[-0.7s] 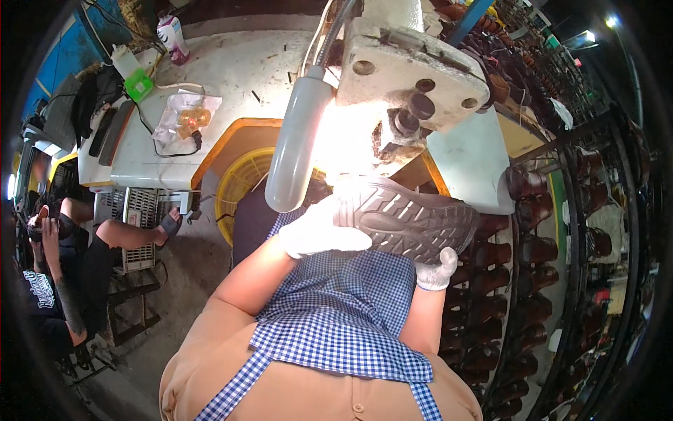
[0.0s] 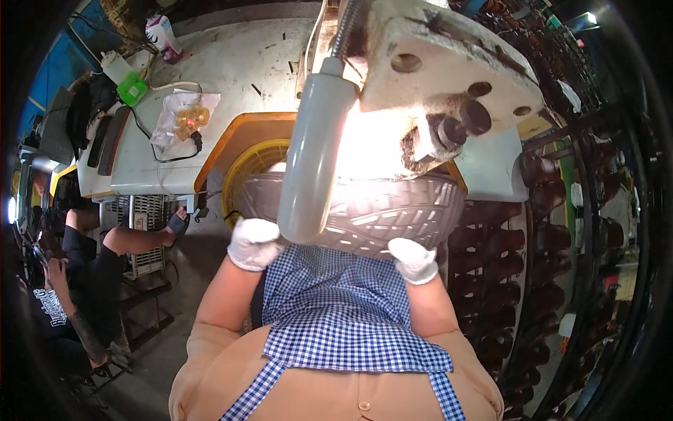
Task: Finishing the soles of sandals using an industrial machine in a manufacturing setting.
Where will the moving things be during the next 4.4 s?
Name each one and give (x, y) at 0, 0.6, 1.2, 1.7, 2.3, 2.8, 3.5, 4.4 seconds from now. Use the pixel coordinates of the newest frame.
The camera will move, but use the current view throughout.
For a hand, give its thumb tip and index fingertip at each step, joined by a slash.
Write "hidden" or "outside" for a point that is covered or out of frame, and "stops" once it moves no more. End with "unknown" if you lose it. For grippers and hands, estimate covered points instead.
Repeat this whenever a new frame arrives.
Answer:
brown sandal with black treaded sole: (352, 214) (300, 221) (348, 221) (353, 218) (383, 220) (339, 215) (355, 206) (513, 252)
left hand: (280, 232)/(290, 168) (199, 238)/(228, 203) (318, 208)/(320, 188) (334, 206)/(325, 178) (306, 206)/(313, 182) (230, 192)/(246, 174) (359, 228)/(346, 178) (313, 242)/(319, 225)
right hand: (382, 246)/(392, 199) (327, 251)/(311, 211) (361, 234)/(379, 208) (365, 217)/(375, 171) (487, 228)/(447, 175) (347, 241)/(358, 197) (359, 238)/(358, 189) (528, 301)/(540, 287)

